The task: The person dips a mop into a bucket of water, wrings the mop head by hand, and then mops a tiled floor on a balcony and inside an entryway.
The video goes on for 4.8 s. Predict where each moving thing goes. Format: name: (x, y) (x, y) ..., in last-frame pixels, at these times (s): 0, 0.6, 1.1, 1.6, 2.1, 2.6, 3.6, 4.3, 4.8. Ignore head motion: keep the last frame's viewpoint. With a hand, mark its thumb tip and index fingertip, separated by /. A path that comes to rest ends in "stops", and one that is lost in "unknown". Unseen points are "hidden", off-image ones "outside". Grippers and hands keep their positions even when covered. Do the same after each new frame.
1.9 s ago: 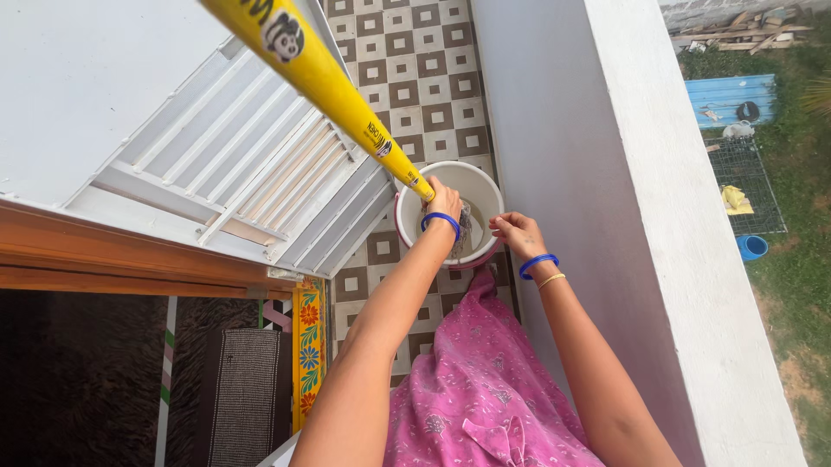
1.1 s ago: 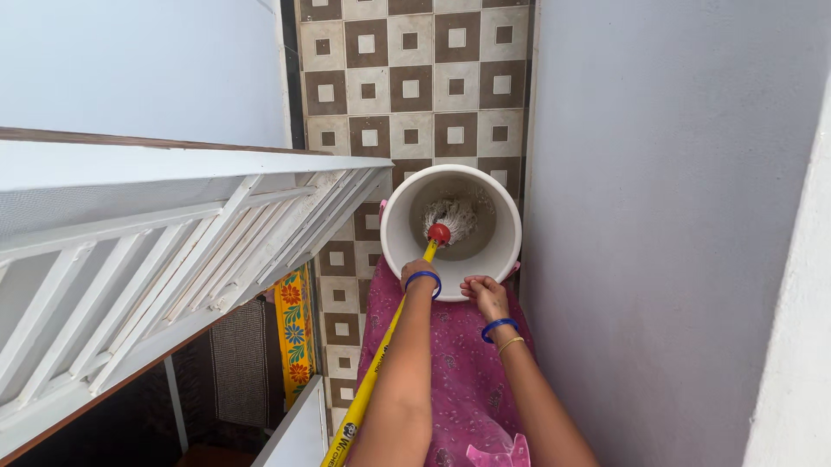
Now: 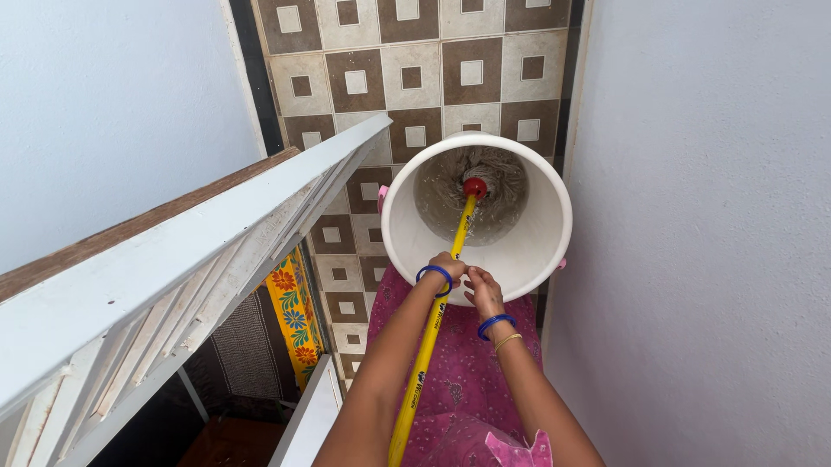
string mop with yellow handle: (449, 275) (460, 283) (456, 239) (467, 277) (475, 274) (449, 244) (467, 231) (443, 275) (448, 273)
left hand: (467, 263)/(458, 267) (469, 280)/(451, 305) (469, 249)/(446, 248) (477, 287)/(473, 298) (472, 272)/(474, 296) (453, 268)/(443, 257) (470, 239)/(457, 243) (455, 278)/(453, 296) (449, 272)/(447, 291)
right hand: (473, 270)/(469, 268) (483, 259)/(469, 262) (487, 268)/(479, 264) (483, 265)/(477, 264) (494, 261)/(487, 260) (491, 263)/(480, 264) stops

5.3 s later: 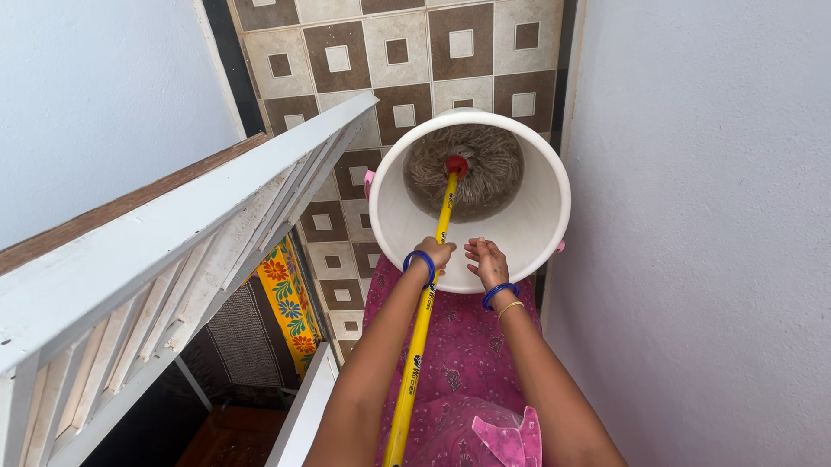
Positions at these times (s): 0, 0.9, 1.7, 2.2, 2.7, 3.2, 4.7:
string mop with yellow handle: (440, 237) (457, 289) (458, 295) (462, 239) (441, 281) (452, 228) (448, 279)
left hand: (454, 245)/(441, 246) (459, 217)/(444, 218) (431, 230)/(433, 246) (478, 249)/(463, 241) (445, 289)/(438, 309) (461, 240)/(449, 239) (437, 319)/(430, 339)
right hand: (482, 239)/(470, 242) (473, 246)/(457, 263) (479, 244)/(463, 261) (487, 228)/(476, 234) (495, 236)/(479, 239) (487, 242)/(471, 245) (500, 238)/(480, 242)

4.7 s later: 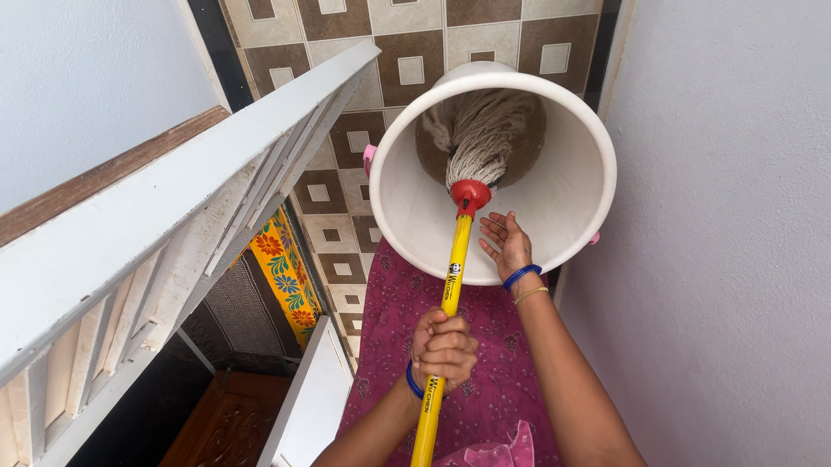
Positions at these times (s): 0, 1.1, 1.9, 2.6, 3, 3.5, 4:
string mop with yellow handle: (456, 266) (472, 265) (449, 249) (471, 200) (464, 268) (466, 320) (461, 339)
left hand: (442, 310)/(433, 332) (447, 307)/(435, 338) (434, 267)/(430, 296) (480, 224)/(464, 213) (440, 283)/(460, 318) (483, 230)/(492, 233) (441, 325)/(508, 299)
right hand: (513, 213)/(490, 215) (498, 214)/(475, 218) (504, 210)/(484, 215) (503, 204)/(484, 210) (490, 193)/(466, 210) (488, 292)/(460, 311) (502, 203)/(462, 166)

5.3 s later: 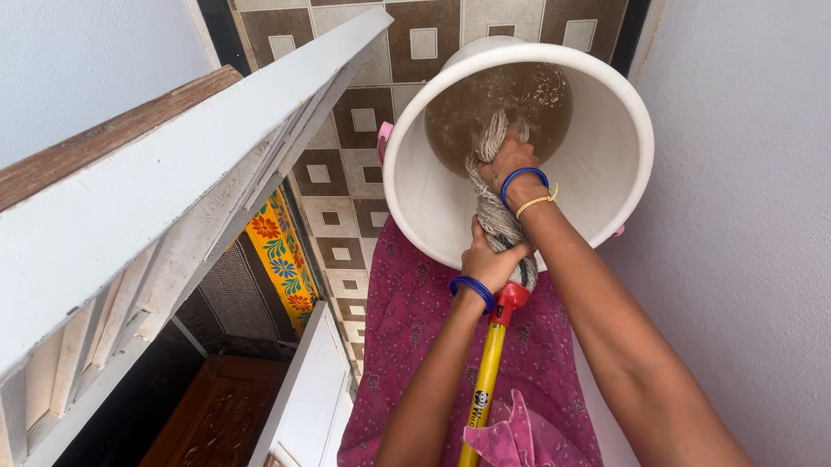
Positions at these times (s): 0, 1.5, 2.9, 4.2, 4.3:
string mop with yellow handle: (509, 293) (492, 332) (508, 353) (511, 391) (511, 390)
left hand: (532, 251)/(473, 218) (465, 285)/(518, 267) (519, 274)/(504, 244) (485, 312)/(558, 308) (498, 313)/(558, 307)
right hand: (479, 170)/(518, 127) (523, 171)/(521, 163) (481, 206)/(488, 209) (576, 228)/(574, 212) (560, 226)/(566, 214)

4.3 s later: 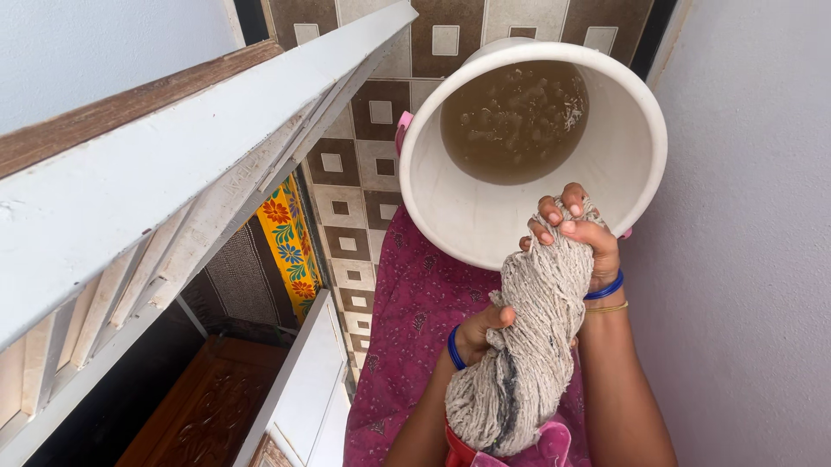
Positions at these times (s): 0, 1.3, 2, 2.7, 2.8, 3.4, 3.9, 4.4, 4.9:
string mop with yellow handle: (509, 383) (527, 355) (530, 357) (539, 377) (536, 380) (547, 309) (549, 361) (547, 367) (526, 376)
left hand: (501, 307)/(560, 305) (554, 258)/(548, 237) (502, 267)/(568, 263) (545, 315)/(552, 291) (533, 302)/(543, 287) (494, 229)/(505, 217) (525, 316)/(515, 268) (511, 350)/(593, 330) (470, 391)/(557, 316)
right hand: (567, 224)/(575, 213) (519, 182)/(517, 174) (644, 231)/(550, 164) (495, 276)/(485, 251) (481, 268)/(476, 243) (507, 174)/(524, 159) (501, 203)/(545, 161) (604, 201)/(461, 166) (593, 257)/(546, 170)

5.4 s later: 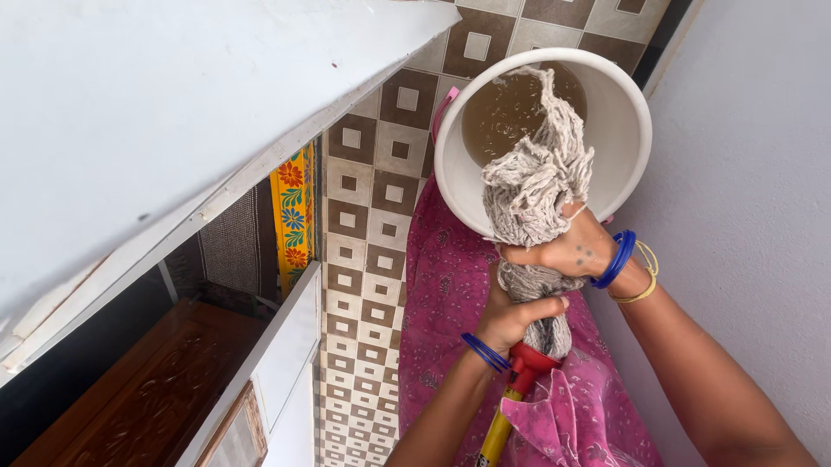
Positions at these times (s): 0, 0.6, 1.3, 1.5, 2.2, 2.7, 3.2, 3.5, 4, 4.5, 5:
string mop with yellow handle: (539, 324) (522, 269) (516, 270) (512, 283) (506, 218) (529, 236) (480, 184) (487, 214) (487, 228) (487, 233) (467, 206)
left hand: (562, 302)/(551, 260) (539, 220)/(491, 207) (530, 226)/(484, 214) (525, 223)/(489, 225) (499, 227)/(495, 230) (529, 249)/(523, 277) (490, 210)/(472, 191) (490, 226)/(483, 240) (488, 245)/(474, 239) (481, 246)/(472, 268) (469, 227)/(455, 221)
right hand: (507, 258)/(497, 212) (508, 165)/(535, 140) (506, 167)/(530, 155) (518, 158)/(520, 172) (536, 199)/(534, 197) (550, 188)/(539, 194) (508, 191)/(502, 184) (524, 195)/(514, 193) (497, 208)/(496, 206) (508, 208)/(505, 205) (498, 202)/(488, 198)

